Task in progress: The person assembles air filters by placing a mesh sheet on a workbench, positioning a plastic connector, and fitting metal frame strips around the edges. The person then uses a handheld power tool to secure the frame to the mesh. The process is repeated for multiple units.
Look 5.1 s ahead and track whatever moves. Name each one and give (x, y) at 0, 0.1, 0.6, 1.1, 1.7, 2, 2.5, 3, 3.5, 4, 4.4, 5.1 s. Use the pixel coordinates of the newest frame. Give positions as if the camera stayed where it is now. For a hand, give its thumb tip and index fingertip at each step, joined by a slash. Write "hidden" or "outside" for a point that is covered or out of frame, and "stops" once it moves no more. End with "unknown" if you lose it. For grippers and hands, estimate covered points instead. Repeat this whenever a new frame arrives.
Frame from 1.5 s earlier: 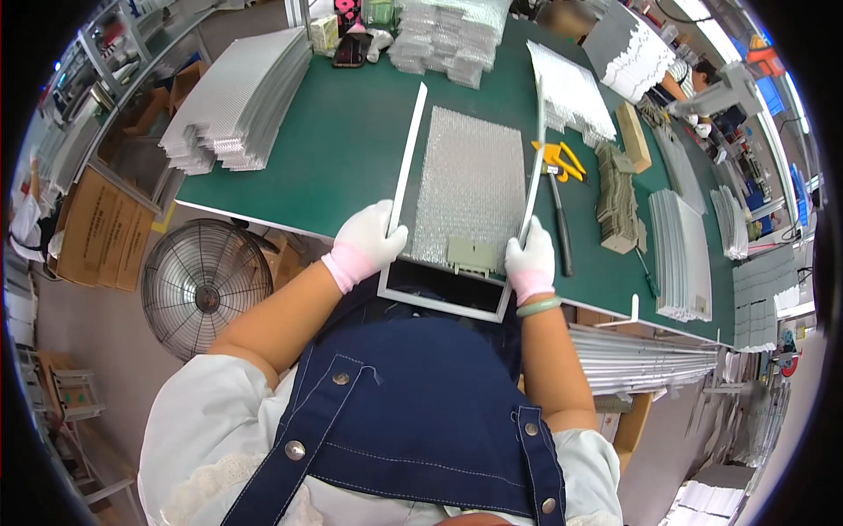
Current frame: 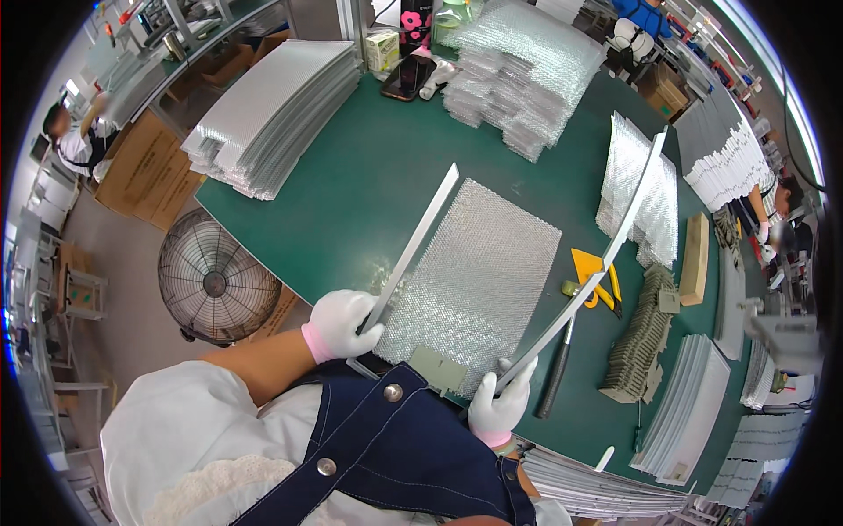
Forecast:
metal frame strip: (560, 322) (565, 324) (573, 341) (575, 360) (560, 330) (544, 315) (494, 366) (489, 367) (491, 365) (497, 364) (487, 367) (497, 367)
left hand: (378, 329)/(378, 314) (373, 329)/(377, 310) (372, 329)/(381, 303) (369, 335)/(381, 309) (377, 332)/(382, 309) (388, 310)/(392, 295) (358, 358)/(350, 356) (345, 353)/(354, 352) (340, 351)/(349, 352) (356, 352)/(363, 350) (355, 346)/(360, 345) (348, 338)/(363, 328)
right hand: (491, 379)/(536, 356) (491, 379)/(538, 356) (485, 385)/(513, 363) (485, 394)/(520, 371) (488, 379)/(510, 362) (501, 358)/(522, 343) (441, 409)/(486, 397) (445, 415)/(446, 411) (439, 415)/(439, 411) (455, 415)/(454, 411) (447, 410)/(449, 401) (440, 407)/(441, 411)

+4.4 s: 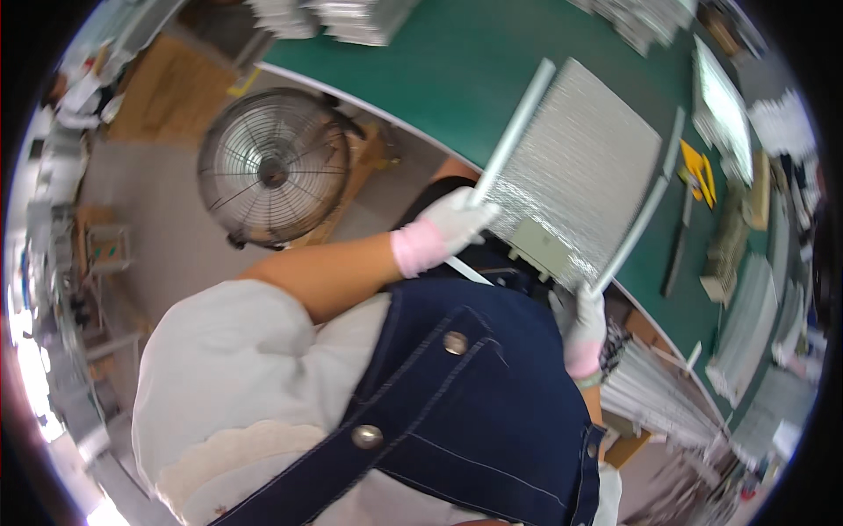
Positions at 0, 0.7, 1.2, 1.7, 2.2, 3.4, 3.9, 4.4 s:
metal frame strip: (635, 234) (635, 238) (631, 242) (634, 227) (638, 224) (650, 222) (645, 221) (642, 229)
left hand: (495, 208)/(491, 211) (484, 199)/(492, 192) (483, 202)/(487, 197) (499, 188)/(499, 182) (502, 196)/(505, 189) (470, 221)/(475, 195) (478, 223)/(470, 231) (482, 224)/(483, 230)
right hand: (587, 284)/(581, 276) (576, 282)/(571, 288) (570, 297)/(561, 296) (595, 268)/(587, 258) (594, 269)/(587, 265) (582, 283)/(580, 264) (576, 280)/(575, 266) (570, 292)/(578, 273)

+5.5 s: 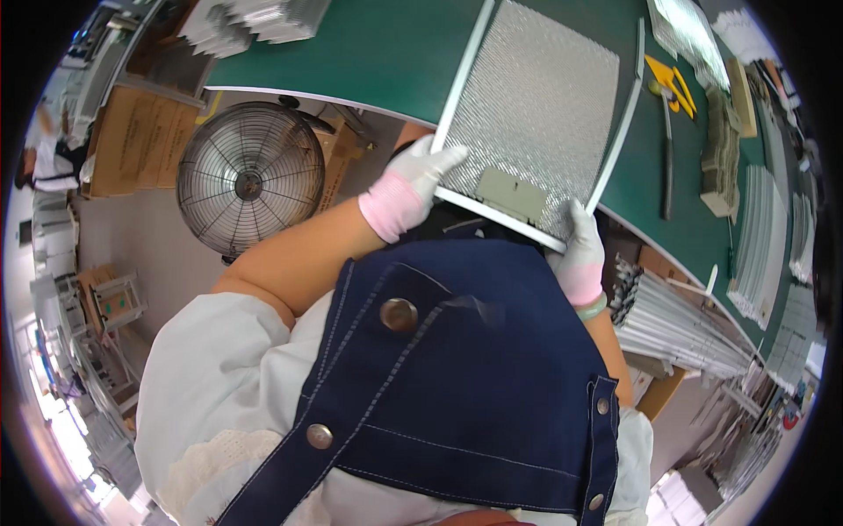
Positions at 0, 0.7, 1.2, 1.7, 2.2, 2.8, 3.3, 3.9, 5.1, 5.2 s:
metal frame strip: (615, 151) (615, 161) (615, 166) (616, 165) (604, 168) (617, 171) (634, 171) (657, 165) (681, 166) (682, 166)
silver mesh sheet: (537, 112) (538, 128) (538, 131) (536, 129) (533, 128) (535, 133) (549, 132) (566, 114) (581, 98) (582, 98)
gray-green plastic connector: (511, 195) (515, 198) (513, 199) (509, 195) (504, 194) (508, 218) (506, 226) (517, 230) (529, 236) (531, 235)
left hand: (462, 152)/(463, 145) (470, 158)/(481, 156) (468, 170)/(475, 169) (465, 162)/(470, 161) (467, 152)/(472, 146) (461, 159)/(472, 160) (477, 131)/(486, 137) (498, 106)/(493, 99) (489, 141)/(468, 125) (489, 139)/(469, 124)
right hand: (576, 207)/(564, 193) (568, 209)/(565, 197) (554, 225)/(536, 216) (581, 210)/(570, 206) (570, 207)/(561, 193) (590, 201)/(575, 199) (598, 203)/(589, 187) (612, 211)/(610, 183) (621, 223)/(630, 181) (622, 223)/(631, 182)

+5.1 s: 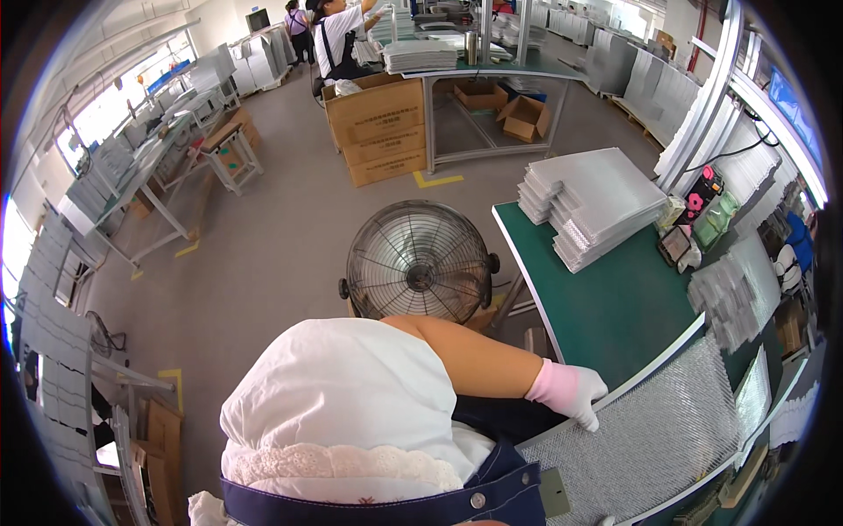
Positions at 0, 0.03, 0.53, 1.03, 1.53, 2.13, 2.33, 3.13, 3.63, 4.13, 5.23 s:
metal frame strip: (665, 504) (666, 504) (667, 502) (663, 514) (664, 518) (671, 512) (703, 500) (666, 496) (655, 492) (654, 460) (517, 495)
silver mesh sheet: (648, 441) (649, 441) (645, 434) (645, 450) (655, 446) (659, 443) (678, 443) (580, 493) (580, 492) (591, 489) (572, 456)
gray-green plastic connector: (553, 492) (555, 492) (547, 492) (549, 496) (552, 496) (555, 494) (583, 509) outside outside outside (524, 375)
left hand: (593, 431)/(587, 411) (594, 430)/(589, 412) (587, 425)/(603, 401) (613, 423)/(617, 410) (636, 415)/(644, 400) (680, 378)/(671, 373) (677, 377)/(669, 369) (662, 489)/(683, 483) (641, 486)/(651, 462) (647, 442)/(642, 428) (634, 441)/(631, 416)
right hand: (606, 518)/(628, 501) (606, 519)/(628, 501) (605, 518)/(622, 501) (601, 525)/(619, 508) (605, 525)/(625, 507) (608, 523)/(628, 504) (667, 518)/(661, 515) (658, 503)/(654, 523) (648, 501)/(647, 520) (655, 495)/(654, 499) outside/(625, 510)

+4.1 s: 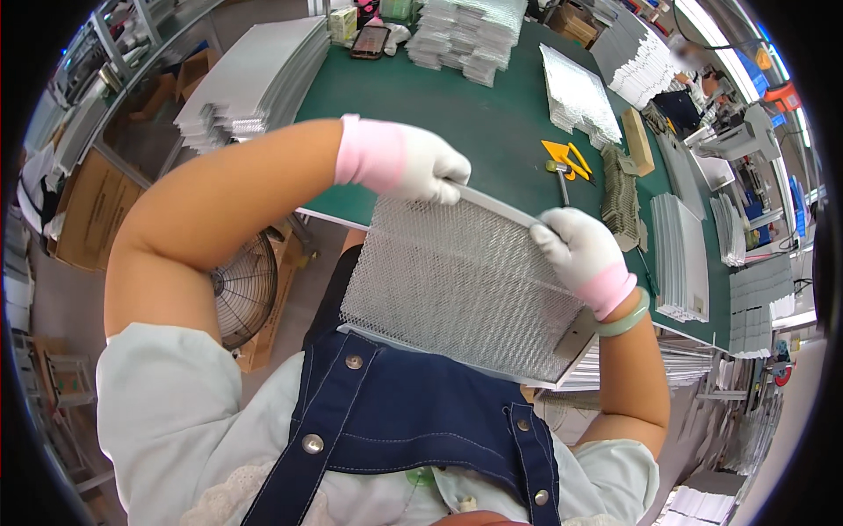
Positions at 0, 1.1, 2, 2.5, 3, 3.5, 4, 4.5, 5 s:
metal frame strip: (490, 205) (409, 354) (408, 359) (406, 360) (594, 190) (590, 217) (574, 328) (594, 235) (597, 180)
silver mesh sheet: (461, 283) (409, 278) (412, 290) (411, 290) (524, 108) (543, 148) (485, 346) (548, 162) (533, 134)
gray-green plastic connector: (576, 334) (288, 274) (288, 277) (291, 279) (424, 212) (465, 223) (465, 234) (468, 230) (471, 211)
left hand: (458, 201)/(443, 195) (444, 212)/(422, 196) (450, 213)/(432, 202) (445, 223)/(432, 211) (428, 101)/(428, 94) (433, 213)/(437, 204) (422, 234)/(432, 222) (421, 218)/(435, 198) (516, 64)/(515, 52)
right hand: (530, 229)/(540, 230) (510, 300)/(509, 272) (496, 215)/(518, 221) (503, 246)/(514, 228) (591, 206)/(613, 169) (510, 244)/(508, 220) (507, 257)/(496, 237) (502, 252)/(512, 227) (527, 212)/(528, 196)

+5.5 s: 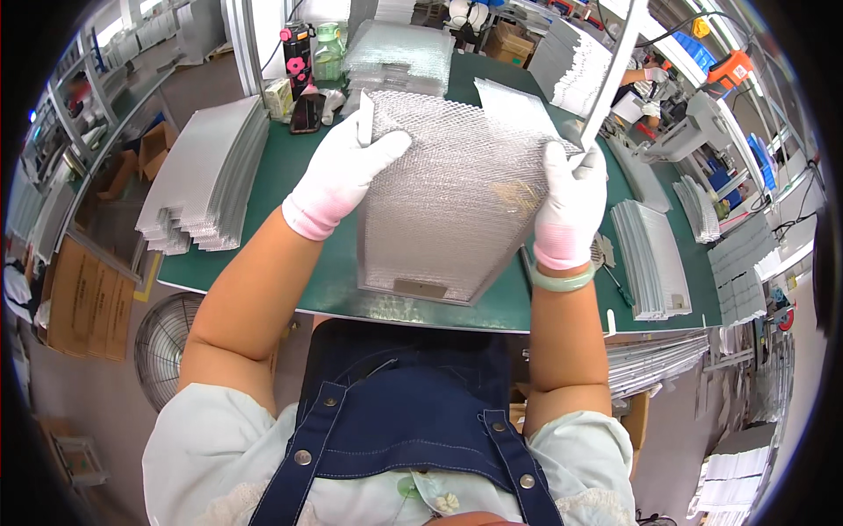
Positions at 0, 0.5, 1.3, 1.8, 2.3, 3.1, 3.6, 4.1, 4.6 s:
metal frame strip: (524, 239) (521, 231) (511, 321) (515, 324) (519, 331) (510, 329) (502, 344) (503, 344) (418, 151)
silver mesh sheet: (450, 204) (442, 196) (450, 291) (462, 292) (474, 298) (464, 295) (450, 303) (477, 294) (415, 184)
gray-green plastic connector: (420, 288) (415, 290) (416, 370) (418, 361) (423, 362) (424, 363) (421, 366) (405, 357) hidden
left hand: (404, 139)/(409, 121) (404, 136)/(410, 109) (438, 229)/(447, 218) (461, 208)/(444, 176) (473, 224)/(470, 196) (462, 224)/(459, 190) (455, 239)/(448, 194) (455, 255)/(455, 199) (511, 290)/(498, 237)
right hand: (549, 145)/(567, 128) (520, 147)/(521, 91) (516, 239)/(512, 220) (536, 247)/(534, 228) (545, 260)/(545, 241) (524, 241)/(528, 219) (486, 237)/(491, 218) (534, 229)/(537, 207) (469, 301)/(470, 282)

